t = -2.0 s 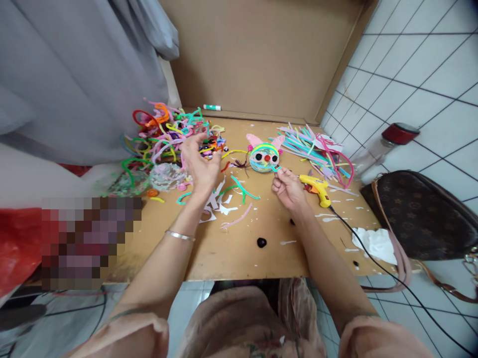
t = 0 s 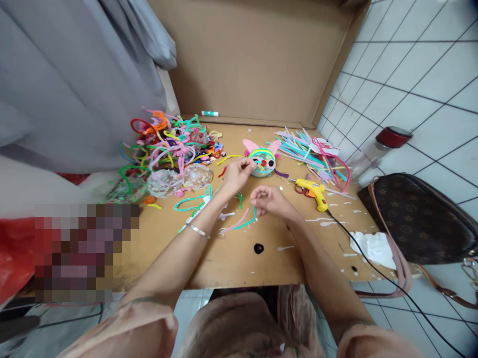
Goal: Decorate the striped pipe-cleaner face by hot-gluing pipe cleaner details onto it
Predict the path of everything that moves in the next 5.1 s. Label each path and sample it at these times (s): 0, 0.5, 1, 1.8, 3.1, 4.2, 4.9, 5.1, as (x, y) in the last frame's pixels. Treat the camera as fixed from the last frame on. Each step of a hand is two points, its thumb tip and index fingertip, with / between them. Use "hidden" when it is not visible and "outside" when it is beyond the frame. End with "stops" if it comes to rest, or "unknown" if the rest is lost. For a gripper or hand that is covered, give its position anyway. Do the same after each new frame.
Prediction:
short teal pipe cleaner piece: (255, 162) (265, 169) (265, 169) (265, 171) (261, 170) (263, 175) stops
left hand: (254, 165)/(254, 171) (258, 168)/(259, 172) (259, 170)/(260, 175) (254, 160)/(254, 159) (249, 164)/(249, 163) (258, 176)/(259, 180) (247, 166)/(246, 172) (263, 172)/(257, 178)
right hand: (248, 200)/(252, 199) (269, 170)/(267, 171) (269, 171)/(267, 171) (271, 171)/(268, 172) (270, 172)/(268, 173) (285, 176)/(286, 172) (307, 189)/(326, 189) (307, 191)/(322, 194)

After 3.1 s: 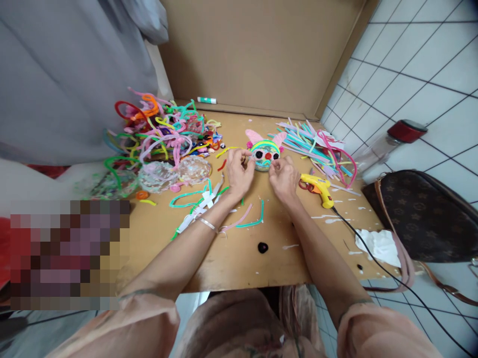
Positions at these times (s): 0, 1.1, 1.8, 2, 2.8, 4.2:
yellow hot glue gun: (319, 185) (319, 185) (314, 181) (316, 183) (314, 169) (315, 170)
short teal pipe cleaner piece: (264, 164) (266, 170) (264, 170) (263, 170) (271, 176) (270, 174)
left hand: (251, 158)/(251, 157) (260, 170)/(261, 174) (249, 159)/(248, 167) (266, 166)/(260, 173) (278, 179)/(272, 183) (276, 178)/(271, 183)
right hand: (272, 166)/(270, 167) (289, 170)/(290, 167) (310, 185)/(329, 184) (310, 186)/(325, 190) (308, 178)/(320, 180) (310, 179)/(318, 176)

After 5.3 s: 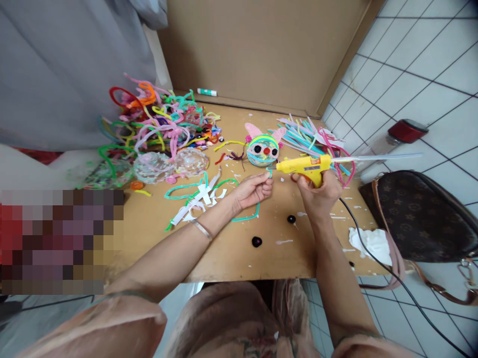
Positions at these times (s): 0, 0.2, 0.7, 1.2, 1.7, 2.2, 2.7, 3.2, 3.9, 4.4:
yellow hot glue gun: (305, 166) (306, 166) (309, 166) (302, 167) (303, 168) (305, 166) (302, 167) (304, 168) (323, 185) (323, 188)
short teal pipe cleaner piece: (269, 171) (269, 171) (268, 170) (269, 171) (269, 170) (265, 169) (264, 168) (264, 168) (265, 164) (268, 159)
left hand: (273, 174)/(267, 179) (274, 173)/(267, 179) (274, 174)/(267, 179) (274, 175)/(268, 178) (274, 175)/(268, 178) (269, 170)/(262, 173) (269, 169)/(262, 173) (270, 170)/(263, 173) (261, 167)/(260, 172) (262, 158)/(260, 165)
right hand: (303, 176)/(311, 177) (304, 176)/(312, 176) (303, 176)/(312, 174) (301, 176)/(309, 177) (300, 177)/(310, 178) (301, 176)/(310, 178) (301, 177)/(310, 177) (302, 177)/(309, 179) (315, 190)/(323, 195) (282, 150)/(278, 153)

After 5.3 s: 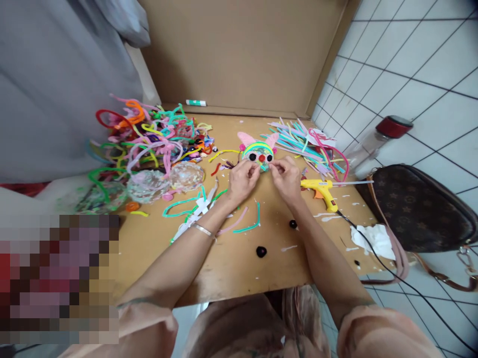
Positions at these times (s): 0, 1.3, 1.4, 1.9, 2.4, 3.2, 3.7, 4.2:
left hand: (258, 167)/(256, 173) (250, 154)/(250, 147) (249, 154)/(255, 144) (254, 161)/(264, 149) (253, 163)/(263, 150) (256, 166)/(263, 150) stops

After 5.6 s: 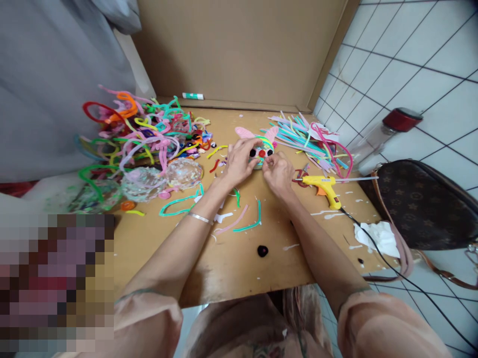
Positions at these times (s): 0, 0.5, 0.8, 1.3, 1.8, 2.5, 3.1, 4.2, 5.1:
left hand: (262, 157)/(262, 145) (258, 157)/(261, 144) (258, 157)/(261, 144) (258, 157)/(260, 145) (260, 158)/(260, 145) (258, 157)/(260, 144) (255, 158)/(258, 144) (253, 156)/(246, 143) (251, 155)/(247, 144)
right hand: (266, 163)/(263, 165) (266, 162)/(263, 164) (266, 162)/(263, 164) (266, 162)/(263, 164) (265, 162)/(263, 164) (265, 160)/(269, 158) (260, 159)/(275, 141) (256, 157)/(277, 139) (256, 157)/(277, 138)

